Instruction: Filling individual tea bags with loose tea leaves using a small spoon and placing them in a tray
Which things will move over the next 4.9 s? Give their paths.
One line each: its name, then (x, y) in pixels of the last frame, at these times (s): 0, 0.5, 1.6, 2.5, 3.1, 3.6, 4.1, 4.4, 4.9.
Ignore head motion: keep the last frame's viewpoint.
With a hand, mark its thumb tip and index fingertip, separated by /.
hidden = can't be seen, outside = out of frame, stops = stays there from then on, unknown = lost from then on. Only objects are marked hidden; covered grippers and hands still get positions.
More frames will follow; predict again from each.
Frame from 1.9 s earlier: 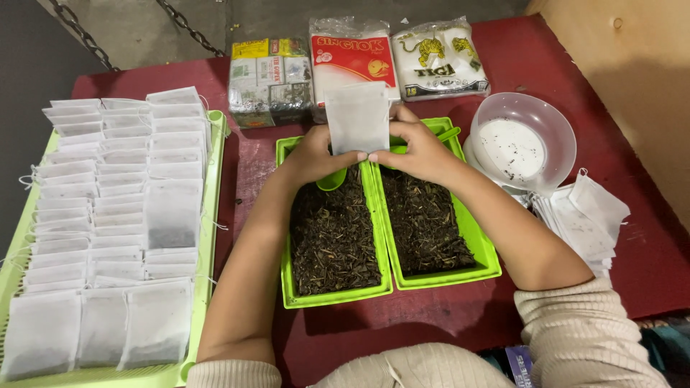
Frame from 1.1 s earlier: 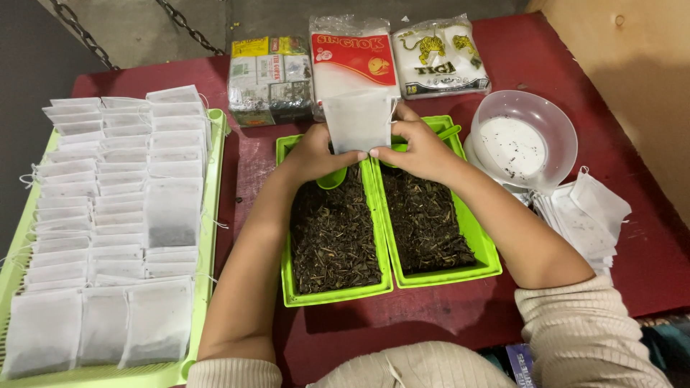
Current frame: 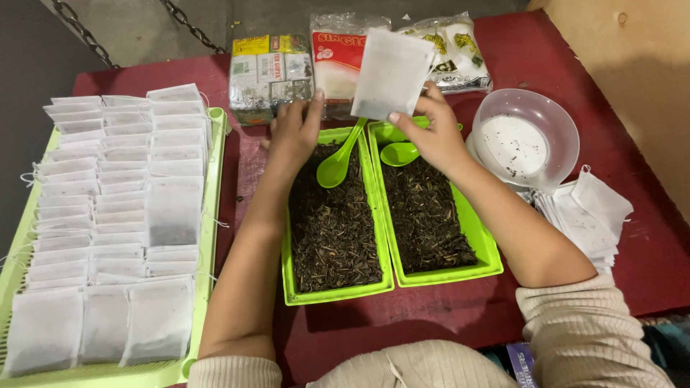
white tea bag: (390, 75) (387, 79) (368, 119) (519, 123) (513, 138) (513, 138) (513, 138) (513, 138) (502, 138)
left hand: (321, 93)/(315, 109) (343, 112)/(331, 118) (366, 147)/(366, 132) (378, 228)/(388, 180) (371, 204)/(378, 169) (354, 176)/(354, 133) (354, 172)/(336, 127) (354, 170)/(337, 124) (368, 180)/(349, 120)
right hand: (393, 117)/(392, 106) (391, 121)/(389, 109) (380, 151)/(375, 133) (529, 144)/(543, 119) (556, 132)/(568, 107) (573, 121)/(570, 118) (571, 121)/(569, 117) (557, 123)/(557, 113) (510, 124)/(495, 109)

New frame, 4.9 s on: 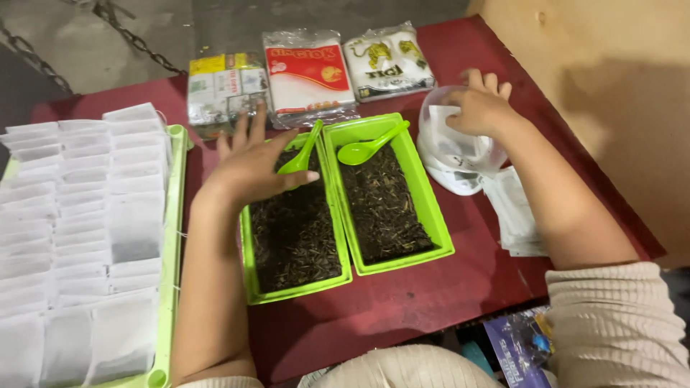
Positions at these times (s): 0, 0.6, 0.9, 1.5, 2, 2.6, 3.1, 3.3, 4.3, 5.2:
white tea bag: (447, 131) (456, 122) (407, 125) (242, 166) (137, 236) (128, 250) (132, 242) stops
white tea bag: (545, 184) (545, 184) (545, 184) (545, 184) (545, 184) (545, 184) (545, 184) (545, 184) (545, 184) (525, 195)
left hand: (317, 178)/(297, 124) (326, 183)/(317, 124) (364, 191)/(355, 128) (239, 198)/(239, 184) (127, 271)/(137, 256) (124, 280)/(82, 248) (132, 285)/(115, 243) (133, 278)/(117, 239) (211, 236)/(197, 188) (368, 194)/(352, 163)
right hand: (452, 118)/(439, 106) (465, 100)/(465, 99) (422, 101)/(423, 102) (260, 163)/(263, 157) (162, 217)/(173, 211) (144, 223)/(160, 215) (160, 259)/(155, 244) (160, 270)/(153, 244) (289, 209)/(285, 177) (517, 181)/(513, 167)

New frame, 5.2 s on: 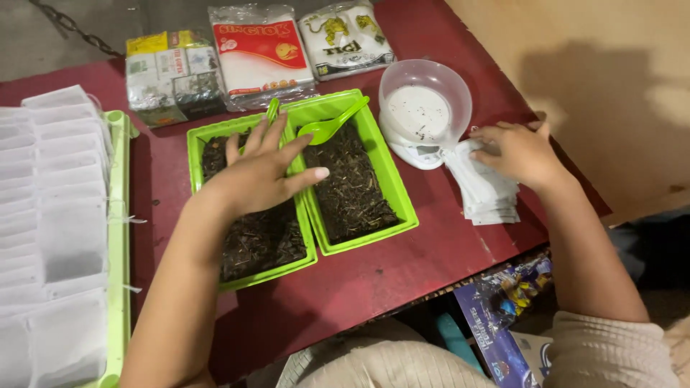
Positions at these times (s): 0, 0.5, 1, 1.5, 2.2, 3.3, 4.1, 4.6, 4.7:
white tea bag: (485, 167) (404, 127) (203, 156) (224, 166) (228, 122) (236, 123) (211, 150) (243, 152) (243, 145)
left hand: (328, 172)/(311, 142) (291, 171)/(288, 130) (254, 135)/(251, 132) (272, 148)/(260, 145) (297, 163)/(249, 55) (253, 144)/(256, 100) (275, 150)/(250, 63) (274, 162)/(288, 85) (281, 160)/(288, 83)
right hand: (476, 153)/(472, 140) (427, 113)/(422, 110) (277, 127)/(272, 107) (283, 150)/(279, 136) (270, 131)/(283, 136) (293, 98)/(300, 96) (265, 140)/(266, 140) (272, 138)/(281, 137) (278, 145)/(280, 129)

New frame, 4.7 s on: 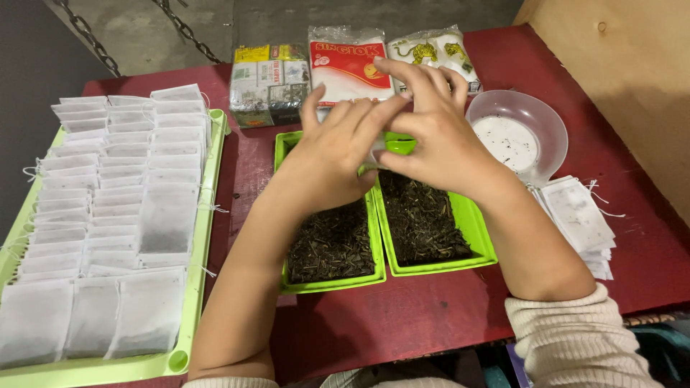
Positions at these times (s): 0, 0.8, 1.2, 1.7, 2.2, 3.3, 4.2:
white tea bag: (374, 151) (362, 136) (293, 99) (288, 103) (289, 106) (297, 112) (298, 113)
green plastic spoon: (328, 158) (328, 158) (328, 158) (328, 158) (328, 158) (340, 159) (333, 177)
left hand: (371, 172)/(399, 98) (374, 149)/(368, 112) (332, 115)/(304, 64) (318, 106)/(286, 69) (319, 111)/(283, 70) (328, 115)/(292, 73) (326, 115)/(292, 75)
right hand: (374, 156)/(379, 141) (372, 144)/(368, 123) (392, 234)/(369, 240) (389, 254)/(379, 250) (352, 128)/(350, 101) (361, 131)/(363, 129) (357, 171)/(358, 165)

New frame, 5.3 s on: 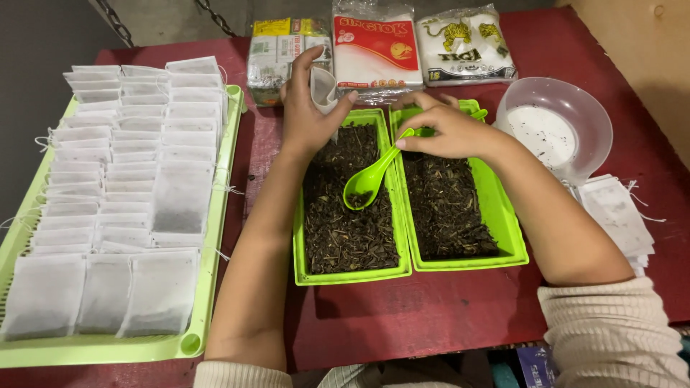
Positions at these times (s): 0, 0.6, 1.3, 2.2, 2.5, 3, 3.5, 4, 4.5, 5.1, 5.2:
white tea bag: (323, 92) (323, 93) (321, 87) (346, 101) (365, 125) (368, 125) (349, 112) (323, 91) (326, 91) (331, 94) (332, 93)
green plastic spoon: (376, 174) (373, 178) (375, 186) (417, 96) (417, 91) (406, 94) (399, 89) (384, 196) (378, 177) (382, 183) (383, 181)
left hand: (352, 95)/(319, 50) (352, 95)/(322, 51) (356, 90)/(320, 39) (372, 123)/(355, 54) (385, 146)/(387, 71) (383, 144)/(391, 69) (375, 123)/(358, 36) (351, 95)/(318, 32) (351, 98)/(321, 34) (355, 101)/(328, 36) (356, 102)/(329, 36)
right hand: (399, 147)/(397, 145) (395, 151)/(393, 151) (387, 186)/(402, 180) (459, 66)/(456, 73) (462, 61)/(459, 68) (434, 86)/(439, 86) (417, 99)/(431, 90) (398, 176)/(396, 175) (390, 163)/(398, 159) (394, 154)/(394, 153) (397, 146)/(396, 143)

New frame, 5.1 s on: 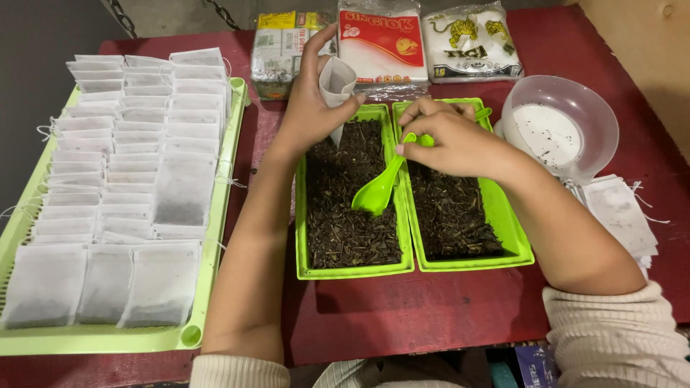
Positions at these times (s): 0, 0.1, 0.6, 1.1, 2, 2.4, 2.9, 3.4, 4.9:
white tea bag: (336, 88) (337, 88) (353, 100) (359, 112) (331, 90) (331, 91) (335, 92) stops
green plastic spoon: (386, 180) (387, 177) (425, 88) (408, 73) (390, 191) (385, 173) (391, 203) (386, 193) (380, 192)
left hand: (361, 96)/(335, 30) (362, 97)/(336, 30) (375, 126)/(364, 45) (381, 124)/(379, 47) (357, 99)/(334, 34) (358, 99)/(334, 34) (359, 103)/(339, 38) (359, 103)/(339, 38) (357, 107)/(342, 43)
right hand: (398, 150)/(399, 149) (402, 142)/(401, 139) (475, 53)/(472, 61) (433, 83)/(441, 78) (412, 170)/(408, 170) (403, 170)/(404, 159) (413, 196)/(411, 188) (401, 180)/(403, 178) (393, 174)/(395, 171)

